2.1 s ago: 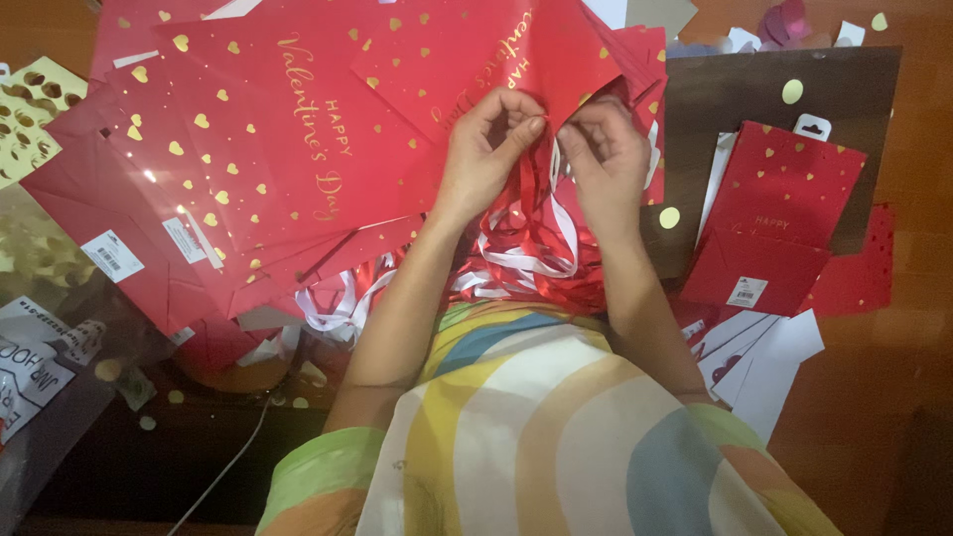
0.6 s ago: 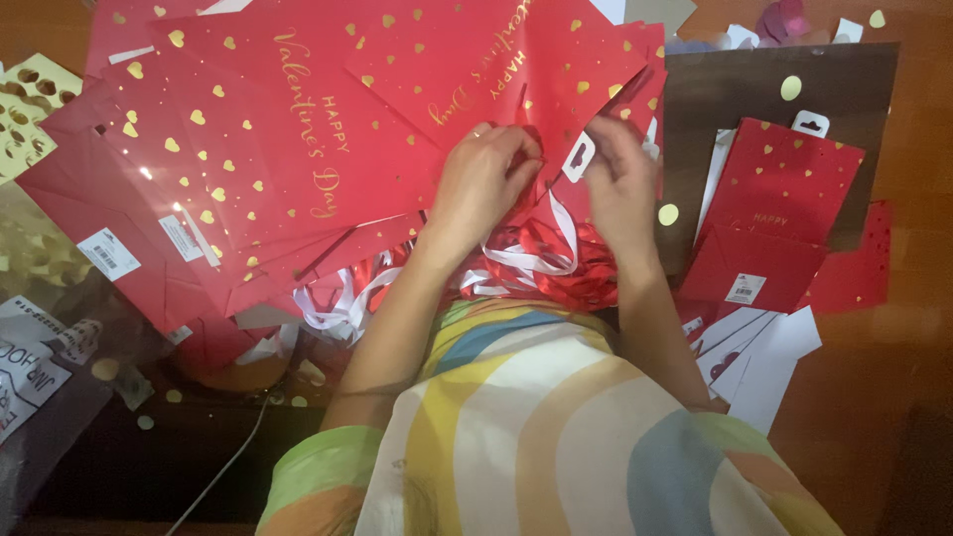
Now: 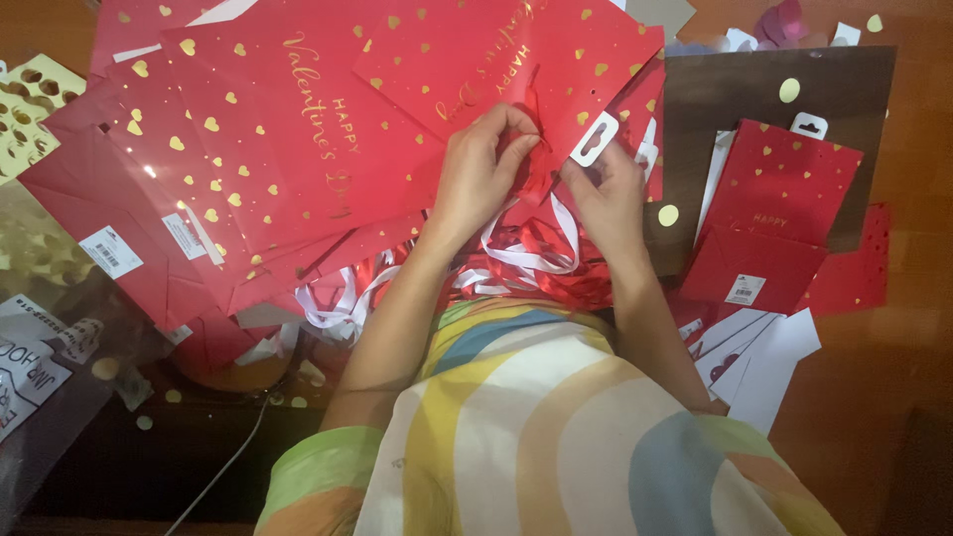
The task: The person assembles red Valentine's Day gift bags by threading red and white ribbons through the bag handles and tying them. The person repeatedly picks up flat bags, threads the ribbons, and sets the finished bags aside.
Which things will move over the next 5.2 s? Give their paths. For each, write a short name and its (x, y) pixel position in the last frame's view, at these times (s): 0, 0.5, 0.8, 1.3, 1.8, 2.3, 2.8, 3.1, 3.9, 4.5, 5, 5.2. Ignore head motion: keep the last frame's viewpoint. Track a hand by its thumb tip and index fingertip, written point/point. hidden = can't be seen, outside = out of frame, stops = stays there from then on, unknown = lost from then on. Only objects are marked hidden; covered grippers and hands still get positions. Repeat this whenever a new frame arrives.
red Valentine's gift bag with gold hearts: (509, 63) (509, 57) (510, 57) (479, 97) (305, 97) stops
red Valentine's gift bag with gold hearts: hidden hidden hidden hidden (560, 108) (556, 95) (546, 103) (550, 102) (574, 73) (571, 66) (568, 72) (566, 72)
red ribbon handle: (533, 127) (533, 129) (549, 156) (558, 287) hidden hidden hidden hidden hidden hidden hidden hidden
red ribbon handle: hidden hidden hidden hidden (619, 159) (619, 157) (619, 157) (613, 141) (617, 125) (617, 132) (601, 141) (599, 141)
left hand: (531, 136)/(523, 131) (527, 127)/(521, 124) (542, 191)/(540, 188) (563, 270)/(568, 263) (571, 196)/(572, 193) (616, 173)/(607, 144) (611, 153)/(605, 142) (615, 137)/(609, 137) (581, 110)/(584, 100) (634, 132)/(638, 88) (603, 118)/(602, 108) (604, 123)/(603, 110)
right hand: (566, 163)/(569, 143) (569, 156)/(568, 144) (585, 154)/(586, 151) (610, 108)/(620, 123) (648, 121)/(642, 102) (642, 140)/(639, 118) (641, 142)/(637, 119) (624, 146)/(638, 110) (620, 157)/(642, 103) (622, 155)/(683, 86) (624, 139)/(625, 115) (622, 136)/(623, 120)

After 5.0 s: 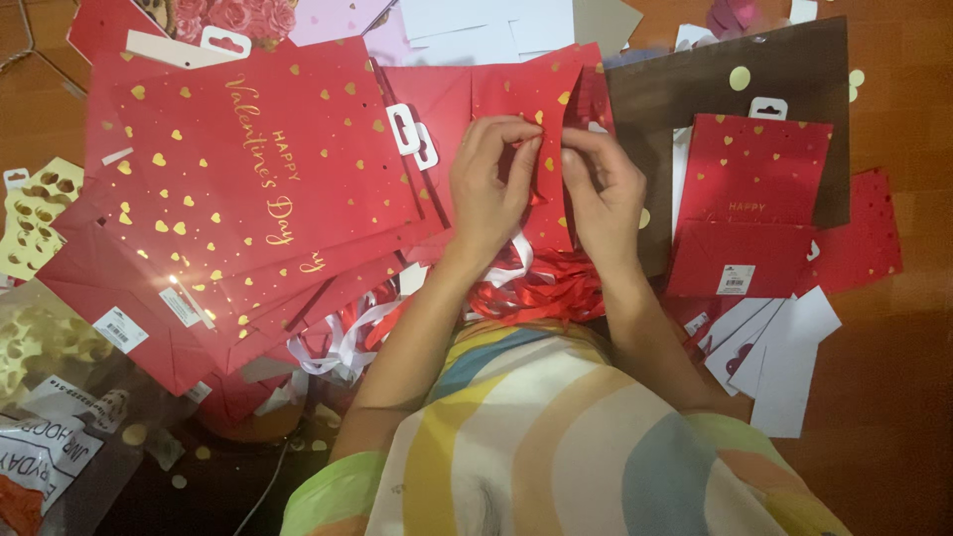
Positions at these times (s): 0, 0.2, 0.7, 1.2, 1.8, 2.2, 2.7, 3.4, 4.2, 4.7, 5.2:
red Valentine's gift bag with gold hearts: (499, 101) (498, 101) (496, 104) (497, 103) (496, 98) (496, 116) (488, 104) (520, 116) (372, 185) (349, 151) (363, 143)
red ribbon handle: (539, 161) (538, 161) (531, 164) (525, 162) (506, 158) (526, 187) (495, 157) (570, 306) hidden hidden hidden
left hand: (534, 140)/(531, 132) (537, 145)/(532, 133) (537, 146)/(533, 127) (528, 141)/(527, 129) (515, 134)/(520, 116) (551, 197)/(536, 174) (486, 131)/(477, 140) (567, 344)/(604, 304) (422, 435)/(399, 415) (441, 163)/(421, 132) (440, 182)/(437, 190)
right hand: (565, 154)/(562, 132) (565, 151)/(563, 136) (578, 142)/(574, 130) (570, 145)/(579, 133) (578, 132)/(571, 122) (588, 131)/(574, 98) (550, 168)/(554, 128) (611, 167)/(622, 140) (487, 191)/(479, 173) (494, 158)/(476, 142) (480, 148)/(482, 142)

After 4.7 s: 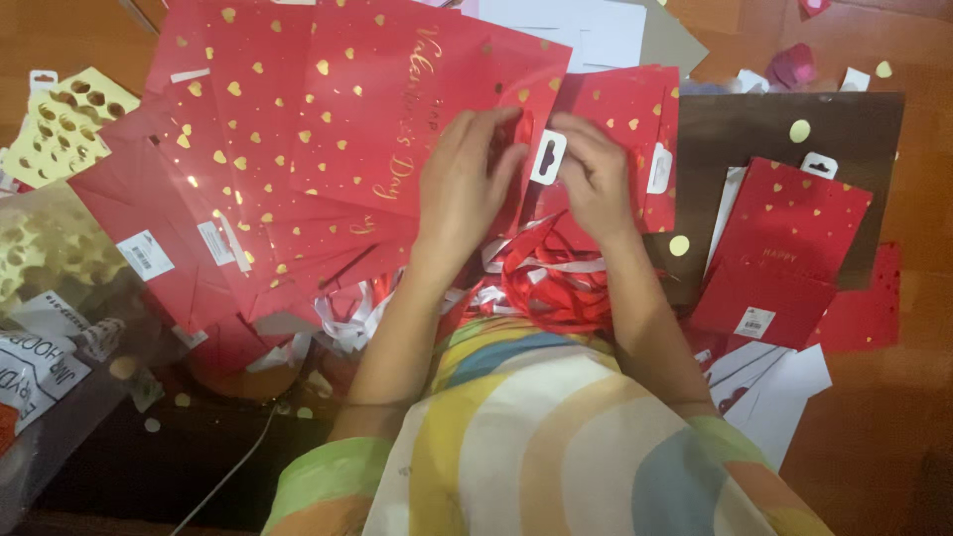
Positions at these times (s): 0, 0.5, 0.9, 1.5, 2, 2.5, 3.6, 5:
red Valentine's gift bag with gold hearts: (424, 116) (437, 112) (429, 89) (428, 115) (429, 122) (439, 121) (438, 126) (435, 133)
red ribbon handle: (523, 137) (529, 142) (502, 162) (505, 162) (508, 156) (530, 135) stops
left hand: (525, 144)/(512, 109) (518, 162)/(509, 171) (491, 117)/(480, 145) (526, 136)/(520, 132) (528, 133)/(522, 126) (541, 135)/(530, 106) (540, 131)/(535, 105) (538, 157)/(522, 115)
right hand: (562, 152)/(547, 134) (547, 141)/(549, 135) (542, 146)/(543, 138) (563, 137)/(560, 112) (554, 135)/(557, 123) (572, 126)/(571, 115) (564, 117)/(561, 108) (599, 95)/(567, 100)

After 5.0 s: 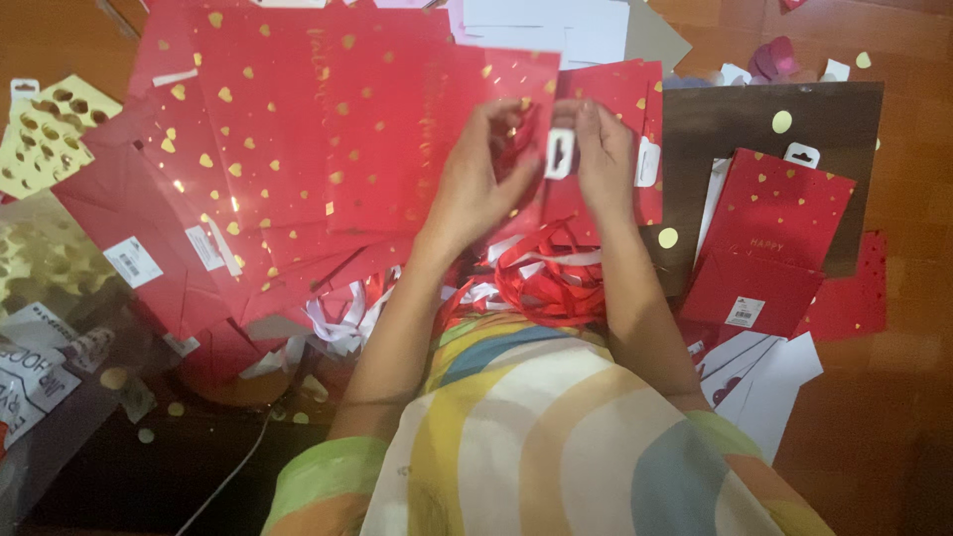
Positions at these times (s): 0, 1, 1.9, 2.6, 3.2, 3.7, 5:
red Valentine's gift bag with gold hearts: (424, 137) (421, 130) (420, 128) (417, 127) (415, 126) (437, 126) (340, 163)
red Valentine's gift bag with gold hearts: (618, 98) (618, 98) (618, 98) (618, 98) (618, 98) (618, 98) (580, 106)
red ribbon handle: (515, 137) (505, 132) (506, 133) (507, 135) (509, 134) (545, 203) hidden
left hand: (527, 161)/(510, 119) (525, 147)/(522, 106) (528, 147)/(524, 105) (530, 146)/(524, 106) (528, 149)/(525, 105) (562, 228)/(573, 207) (604, 181)/(610, 131)
right hand: (585, 100)/(555, 105) (551, 148)/(554, 117) (557, 128)/(554, 123) (556, 132)/(560, 119) (550, 131)/(550, 133) (569, 138)/(568, 135) (622, 156)/(641, 117)

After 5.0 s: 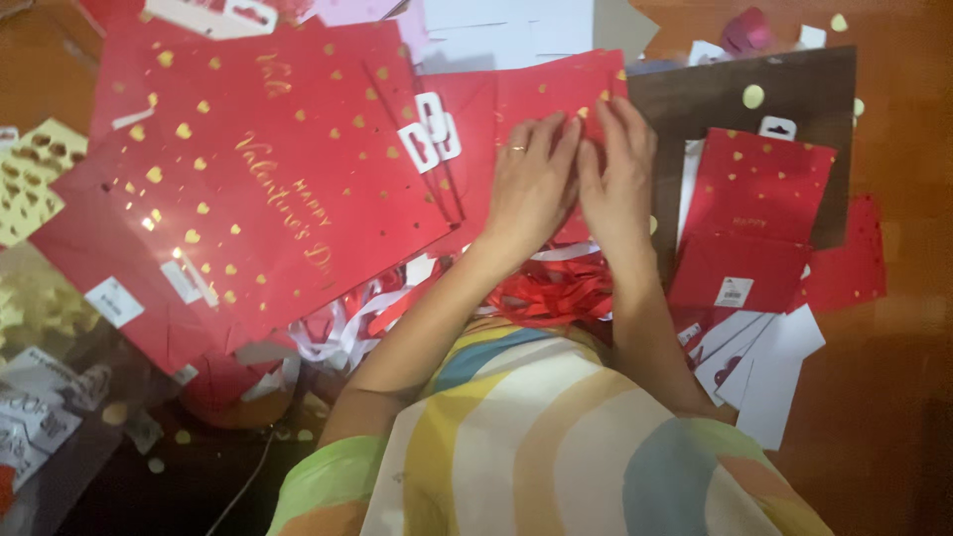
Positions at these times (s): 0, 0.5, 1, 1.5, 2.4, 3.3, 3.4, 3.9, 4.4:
red Valentine's gift bag with gold hearts: (521, 107) (520, 112) (528, 111) (542, 104) (525, 111) (501, 102) stops
red ribbon handle: (590, 141) (568, 149) (574, 132) (574, 135) (545, 154) (526, 143) (526, 143) (527, 143) (533, 152)
left hand: (571, 174)/(570, 122) (552, 152)/(558, 119) (582, 153)/(570, 97) (533, 147)/(538, 104) (561, 144)/(557, 137) (533, 128)/(529, 120) (531, 126)/(529, 119) (531, 125)/(539, 120) (535, 135)/(545, 119)
right hand: (587, 146)/(601, 104) (605, 156)/(610, 114) (612, 146)/(611, 121) (626, 136)/(636, 104) (596, 133)/(590, 118) (557, 137)/(563, 129) stops

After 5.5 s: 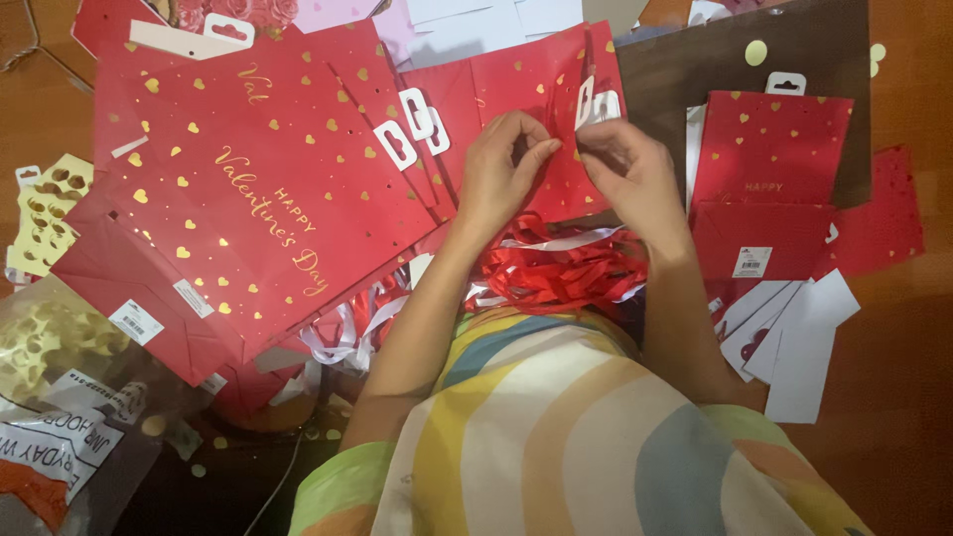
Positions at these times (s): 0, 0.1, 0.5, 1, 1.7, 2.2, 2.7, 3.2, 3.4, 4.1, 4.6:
red Valentine's gift bag with gold hearts: (499, 104) (500, 104) (501, 104) (499, 104) (499, 104) (493, 105) (492, 104) (495, 107) (494, 106) (498, 108) (537, 111)
red ribbon handle: (542, 149) (543, 149) (550, 146) (551, 149) (549, 152) (543, 150) (542, 151) (553, 153) (553, 152) (541, 147) (551, 278)
left hand: (556, 143)/(540, 143) (557, 144)/(538, 142) (557, 148)/(553, 136) (554, 148)/(548, 141) (554, 157)/(555, 133) (547, 146)/(544, 139) (545, 147)/(545, 137) (553, 163)/(547, 149) (554, 164)/(543, 155) (548, 162)/(546, 151) (577, 311)/(574, 297)
right hand: (585, 158)/(581, 138) (580, 162)/(579, 142) (582, 162)/(579, 141) (586, 163)/(578, 141) (583, 164)/(578, 152) (564, 168)/(567, 152) (566, 171)/(561, 160) (575, 155)/(580, 145) (574, 152)/(575, 148) (582, 161)/(577, 154) (660, 120)/(668, 104)

